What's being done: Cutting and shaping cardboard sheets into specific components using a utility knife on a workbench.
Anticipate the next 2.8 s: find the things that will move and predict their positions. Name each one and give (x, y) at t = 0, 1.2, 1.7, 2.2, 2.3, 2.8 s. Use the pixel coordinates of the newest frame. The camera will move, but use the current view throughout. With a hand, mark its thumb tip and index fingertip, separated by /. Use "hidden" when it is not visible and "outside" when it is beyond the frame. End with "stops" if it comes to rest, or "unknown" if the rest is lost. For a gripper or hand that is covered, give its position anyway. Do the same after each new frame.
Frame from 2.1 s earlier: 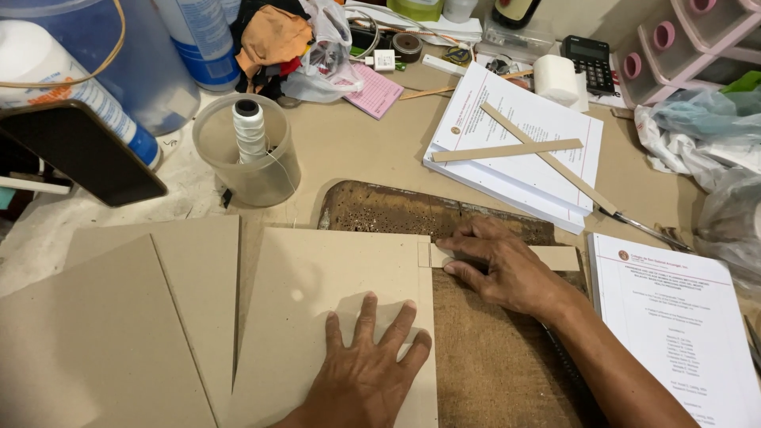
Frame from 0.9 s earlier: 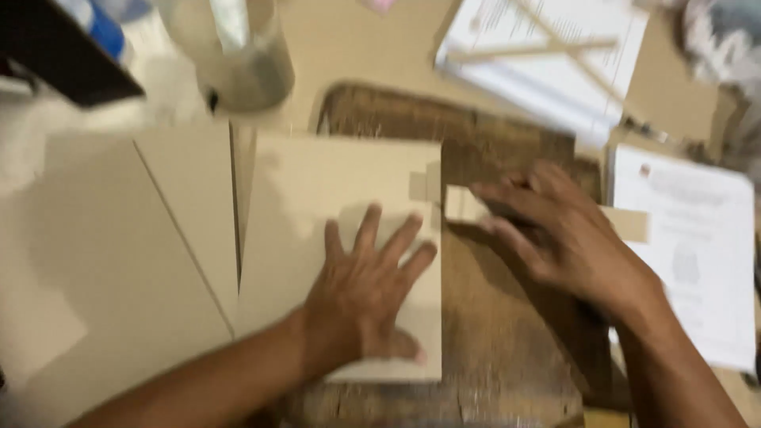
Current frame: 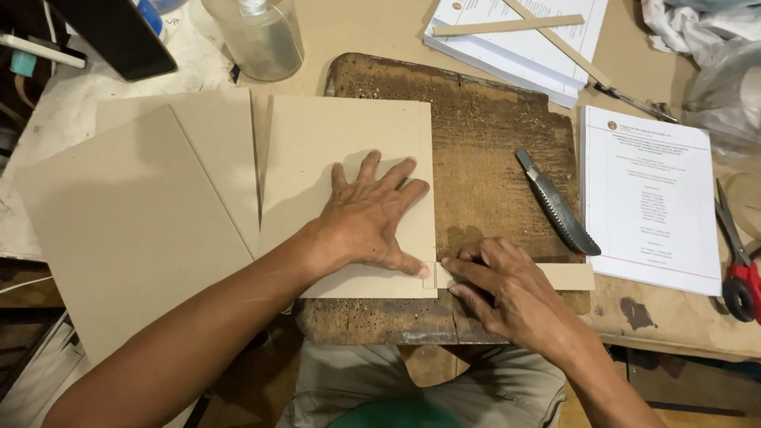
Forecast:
wide cardboard measuring gauge: (509, 276) (512, 276) (514, 277) (508, 126) (503, 119) (494, 115)
left hand: (423, 281)/(426, 190) (417, 277)/(428, 188) (415, 283)/(428, 188) (413, 275)/(419, 157) (414, 274)/(419, 157) (402, 262)/(420, 161)
right hand: (457, 292)/(446, 266) (455, 291)/(445, 267) (454, 287)/(444, 269) (460, 138)/(455, 117) (454, 131)/(447, 110) (447, 126)/(441, 108)

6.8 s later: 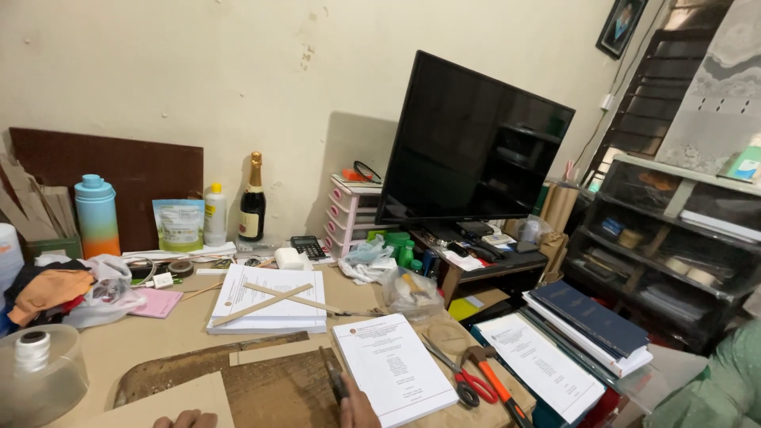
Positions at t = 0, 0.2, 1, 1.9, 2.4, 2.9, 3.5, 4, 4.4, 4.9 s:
trimmed cardboard sheet: (160, 411) outside outside stops
black utility knife: (337, 383) (347, 395) outside (207, 400) (202, 398) outside outside outside (214, 404) (205, 400)
right hand: (343, 402)/(342, 377) (345, 408)/(346, 394) outside/(276, 412) (206, 412)/(213, 380) (202, 406)/(206, 383) outside outside unknown

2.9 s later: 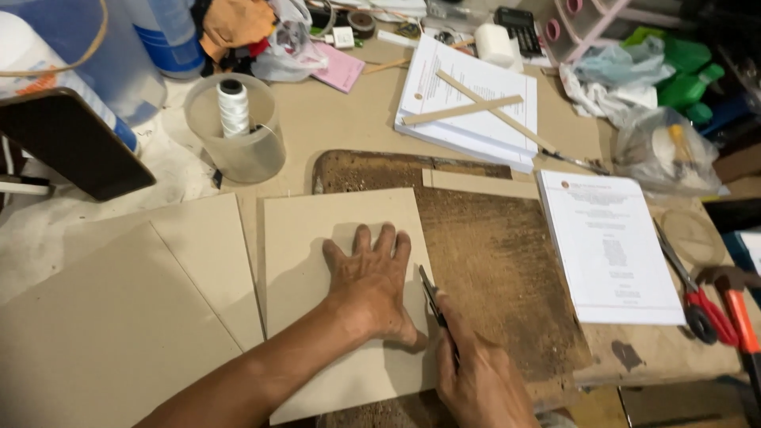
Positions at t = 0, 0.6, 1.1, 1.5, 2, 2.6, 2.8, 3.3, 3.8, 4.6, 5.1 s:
black utility knife: (439, 311) (456, 418) (442, 314) (432, 236) (418, 224) (433, 275) (443, 321) (460, 422) (506, 385) (420, 226) (424, 232)
right hand: (442, 342)/(441, 292) outside/(459, 420) unknown

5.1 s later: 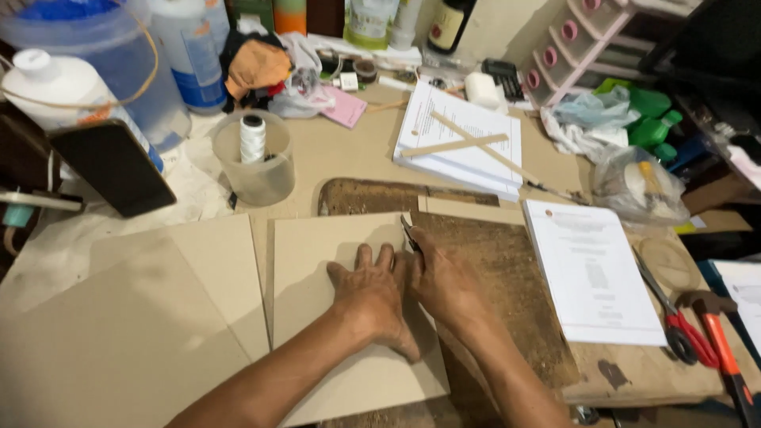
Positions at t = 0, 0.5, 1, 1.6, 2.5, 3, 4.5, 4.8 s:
black utility knife: (416, 251) (446, 380) outside (441, 276) (441, 278) outside (429, 249) (443, 315)
left hand: (418, 364)/(406, 259) (416, 365)/(400, 263) (420, 365)/(402, 256) (423, 366)/(403, 258) (414, 359)/(400, 263) (420, 365)/(402, 255) (424, 366)/(401, 257) (399, 350)/(401, 259)
right hand: (420, 254)/(414, 230) (447, 398)/(440, 347) outside (431, 287)/(432, 251) (427, 290)/(419, 259) outside/(454, 401) (412, 241)/(409, 219) (428, 298)/(417, 293)

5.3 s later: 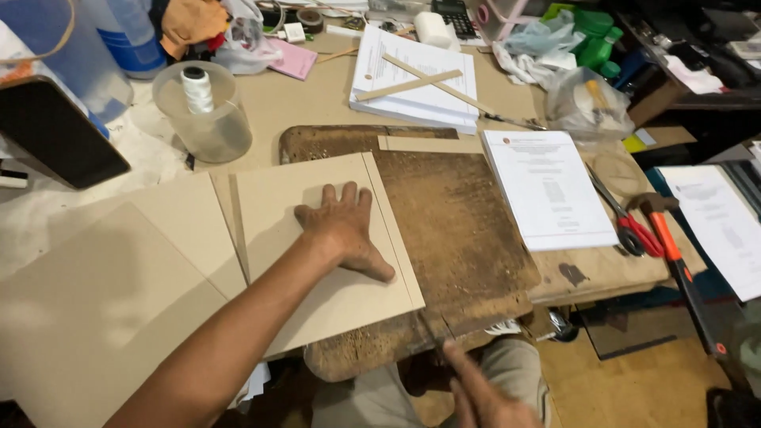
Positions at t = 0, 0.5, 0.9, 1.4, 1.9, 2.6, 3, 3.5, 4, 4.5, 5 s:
trimmed cardboard sheet: (321, 247) (321, 247) (321, 247) (321, 247) (321, 247) (320, 244) (246, 268) (253, 279) (255, 275) (247, 281) (265, 273)
wide cardboard measuring gauge: (430, 145) (430, 145) (430, 145) (430, 145) (430, 145) (422, 143) (439, 247) (424, 291) (435, 289) (418, 263) (414, 260)
black utility knife: (442, 353) (434, 266) (503, 291) (621, 260) (633, 205) (614, 218) stops
narrow cardboard offcut strip: (392, 226) (388, 226) (416, 235) (442, 144) (436, 91) (429, 93) stops
narrow cardboard spine strip: hidden hidden hidden hidden hidden hidden (387, 221) (387, 221) (391, 207) (422, 198) (422, 198)
left hand: (392, 281)/(368, 191) (389, 283)/(366, 206) (439, 298)/(413, 254) (392, 185)/(408, 153) (416, 121)/(393, 92) (268, 287)/(257, 277) (203, 324)/(187, 314) (207, 334)/(197, 322) (207, 327)/(199, 315) (204, 333)/(181, 333) (220, 327)/(209, 318)
right hand: (451, 382)/(451, 338) (408, 296)/(441, 238) (463, 324)/(493, 268) (584, 253)/(586, 236) (595, 238)/(603, 229) (427, 147)/(431, 140) (417, 282)/(422, 232) (403, 313)/(390, 276) (413, 305)/(403, 268) (411, 268)/(415, 239) (409, 270)/(412, 233)

